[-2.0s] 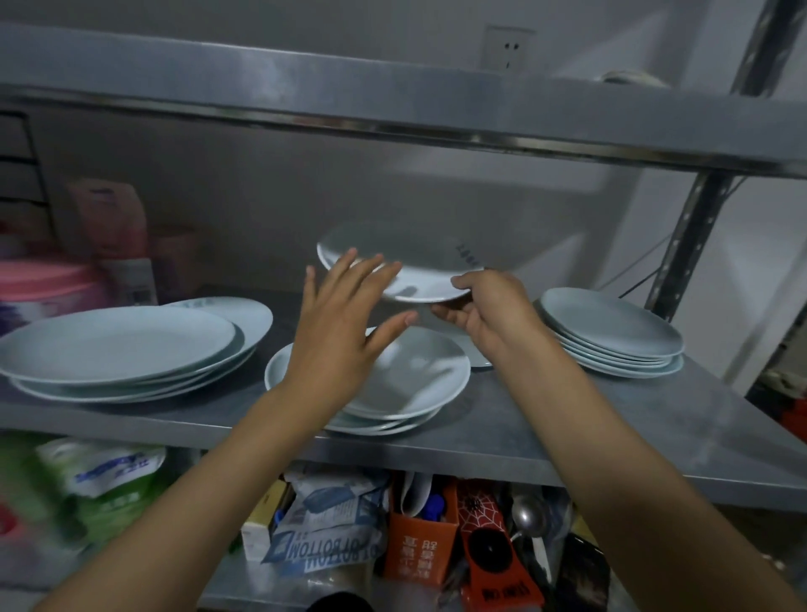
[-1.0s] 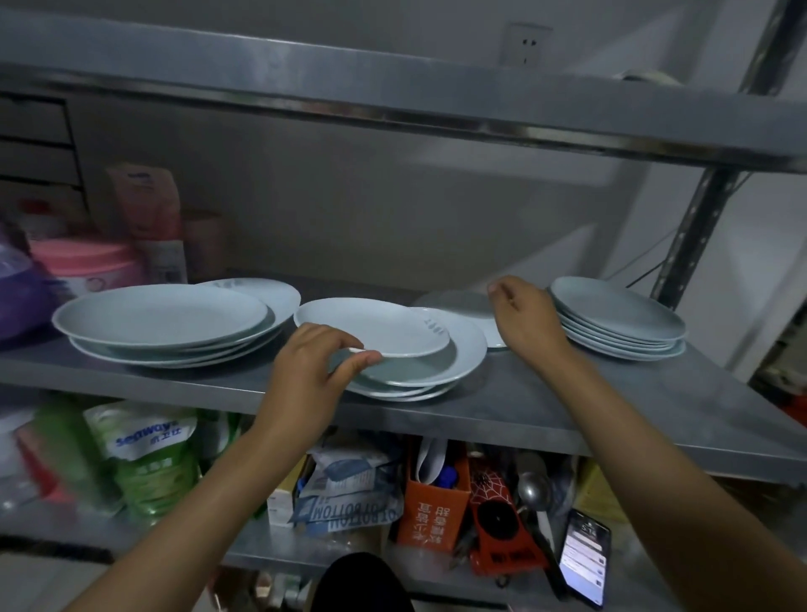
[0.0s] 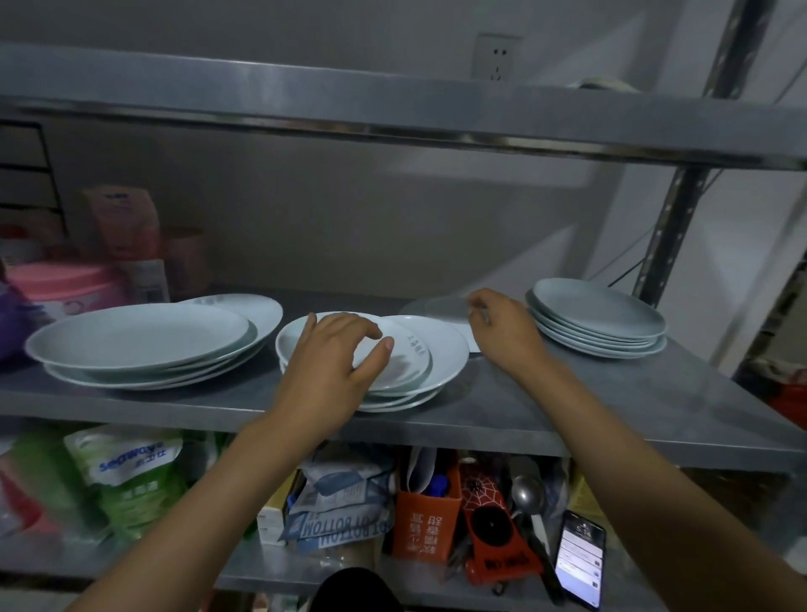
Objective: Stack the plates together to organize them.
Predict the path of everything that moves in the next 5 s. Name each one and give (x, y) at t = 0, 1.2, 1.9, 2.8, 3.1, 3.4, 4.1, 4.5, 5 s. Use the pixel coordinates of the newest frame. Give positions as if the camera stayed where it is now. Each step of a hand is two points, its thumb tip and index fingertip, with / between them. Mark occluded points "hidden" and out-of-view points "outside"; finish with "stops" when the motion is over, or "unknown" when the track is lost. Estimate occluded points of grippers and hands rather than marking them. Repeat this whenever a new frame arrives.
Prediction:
pale blue plate with rim print: (446, 317) (458, 313) (448, 289) (334, 256) (257, 265) (215, 293) (207, 315) stops
left hand: (385, 335)/(381, 331) (429, 321)/(419, 312) (418, 322)/(409, 311) (326, 305)/(328, 264) (241, 344)/(261, 317) (193, 378)/(210, 353) (221, 372)/(217, 371) (310, 289)/(294, 308) (443, 300)/(435, 301)
right hand: (478, 312)/(472, 307) (467, 339)/(451, 307) (494, 313)/(488, 284) (392, 270)/(384, 262) (320, 273)/(316, 266) (312, 254)/(314, 276) (363, 283)/(358, 287) (440, 288)/(423, 275) (469, 340)/(472, 323)

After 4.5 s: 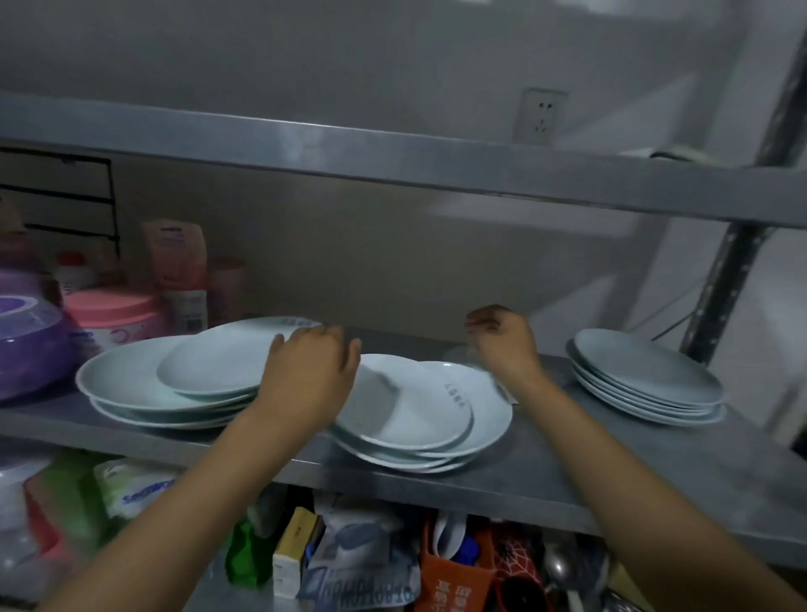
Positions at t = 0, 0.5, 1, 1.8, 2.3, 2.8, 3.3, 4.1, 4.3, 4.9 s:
pale blue plate: (473, 362) (473, 362) (473, 362) (473, 362) (473, 362) (500, 362) (494, 334) (472, 304) (470, 317) (457, 380)
left hand: (354, 336)/(337, 355) (492, 358)/(481, 356) (509, 353)/(499, 369) (493, 336)/(486, 366) (486, 336)/(480, 366) (489, 337)/(474, 371) (478, 340)/(466, 366) (470, 342)/(455, 319) (469, 352)/(448, 348) (453, 401)/(435, 410)
right hand: (482, 338)/(465, 324) (508, 393)/(510, 373) (494, 398)/(495, 373) (497, 397)/(512, 387) (504, 392)/(491, 365) (503, 380)/(499, 350) (522, 345)/(520, 335) (512, 327)/(508, 318) (512, 340)/(507, 336) (560, 356)/(545, 375)

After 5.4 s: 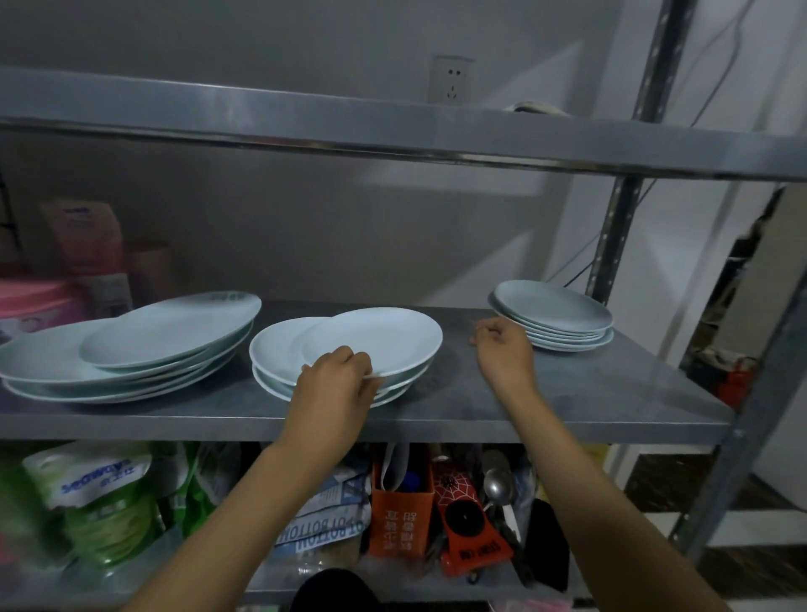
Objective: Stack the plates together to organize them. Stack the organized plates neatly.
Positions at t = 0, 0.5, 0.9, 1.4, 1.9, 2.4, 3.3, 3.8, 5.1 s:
pale blue plate: (554, 305) (554, 305) (554, 305) (553, 307) (554, 284) (423, 263) (92, 300) (99, 336) (189, 323)
left hand: (374, 378)/(362, 385) (402, 364)/(392, 358) (490, 360)/(489, 333) (514, 350)/(518, 328) (506, 363)/(523, 324) (389, 334)/(409, 287) (65, 349)/(73, 333) (60, 387)/(79, 386) (474, 331)/(486, 296)
right hand: (482, 332)/(470, 335) (525, 327)/(524, 309) (550, 339)/(554, 310) (559, 339)/(551, 325) (566, 318)/(563, 309) (457, 302)/(454, 289) (213, 316)/(199, 287) (208, 324)/(194, 306) (541, 326)/(535, 306)

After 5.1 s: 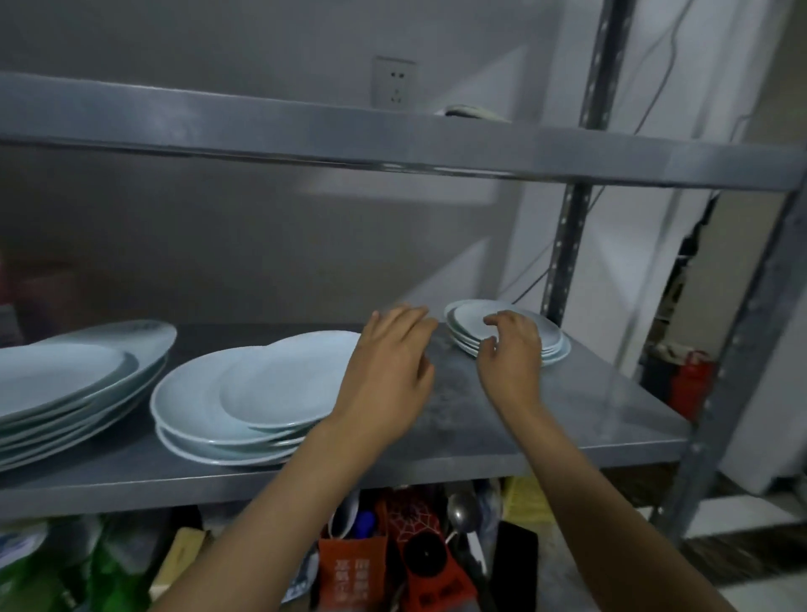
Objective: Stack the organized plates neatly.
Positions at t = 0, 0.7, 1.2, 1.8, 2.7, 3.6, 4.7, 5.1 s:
pale blue plate: (507, 323) (508, 326) (497, 316) (354, 291) (235, 381) stops
pale blue plate with rim print: hidden hidden (509, 336) (509, 336) (509, 336) (509, 336) (510, 327) (460, 295)
left hand: (417, 361)/(430, 320) (454, 368)/(466, 326) (449, 358)/(464, 319) (311, 326)/(304, 309) (194, 430)/(182, 427) (343, 383)/(363, 349) (433, 377)/(448, 343) (394, 353)/(406, 311)
right hand: (495, 345)/(489, 323) (515, 355)/(505, 347) (522, 321)/(518, 316) (396, 326)/(394, 313) (360, 360)/(337, 343) (448, 360)/(433, 342) (513, 341)/(506, 348) (498, 306)/(493, 298)

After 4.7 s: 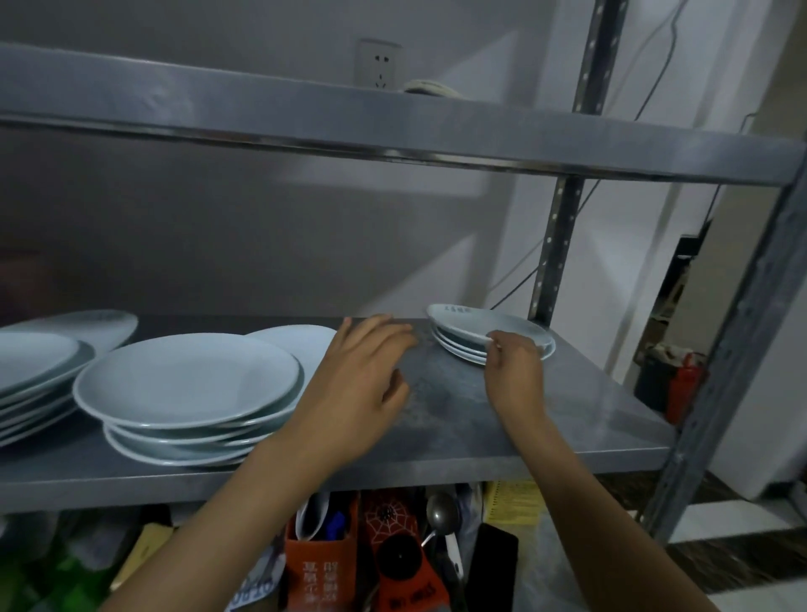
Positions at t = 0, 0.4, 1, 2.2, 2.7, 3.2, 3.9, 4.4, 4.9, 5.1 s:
pale blue plate with rim print: (489, 326) (433, 291) (178, 273) (29, 340) (14, 347) stops
left hand: (397, 377)/(416, 341) (355, 351)/(369, 306) (126, 296)/(120, 272) outside (67, 338)/(66, 316) (337, 346)/(331, 304) (432, 374)/(430, 329) (428, 378)/(429, 328) (426, 398)/(427, 340) (419, 388)/(425, 328)
right hand: (493, 341)/(486, 348) (472, 304)/(468, 295) (234, 281)/(226, 268) (114, 325)/(83, 294) (175, 323)/(154, 293) (399, 335)/(387, 305) (480, 357)/(488, 342) (501, 362)/(499, 350) (498, 365)/(498, 365) (491, 356)/(492, 349)

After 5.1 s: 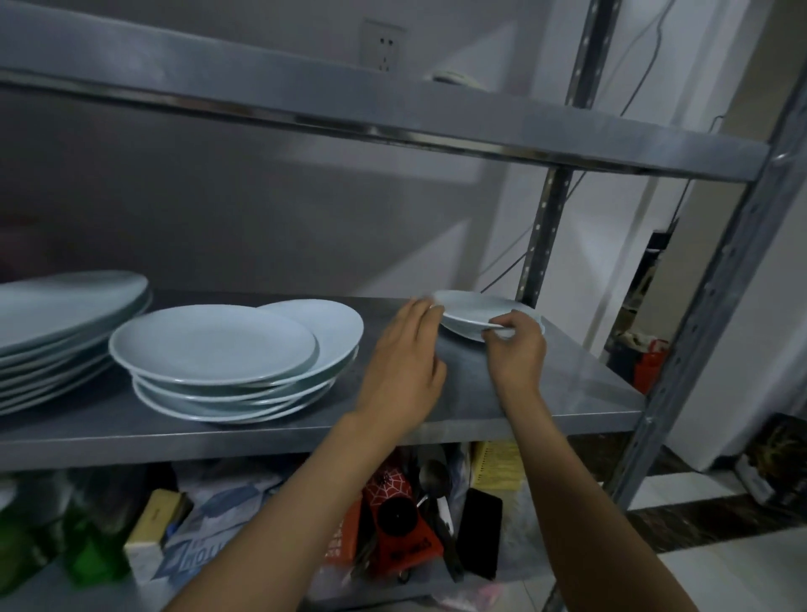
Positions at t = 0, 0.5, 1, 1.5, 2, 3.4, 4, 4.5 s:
pale blue plate: (482, 309) (378, 268) (307, 307) (288, 324) (285, 328) (265, 327) stops
pale blue plate: (469, 331) (469, 331) (469, 331) (469, 331) (469, 331) (477, 278) (225, 221) outside
left hand: (430, 355)/(436, 301) (355, 322)/(370, 276) (288, 334)/(288, 328) (286, 365)/(289, 368) (344, 351)/(336, 336) (408, 309)/(420, 253) (196, 262)/(180, 246) outside
right hand: (489, 331)/(491, 325) (414, 304)/(418, 292) (340, 326)/(341, 310) (394, 326)/(373, 293) (458, 338)/(450, 319) (479, 303)/(473, 292) (270, 261)/(255, 247) (86, 282)/(64, 239)

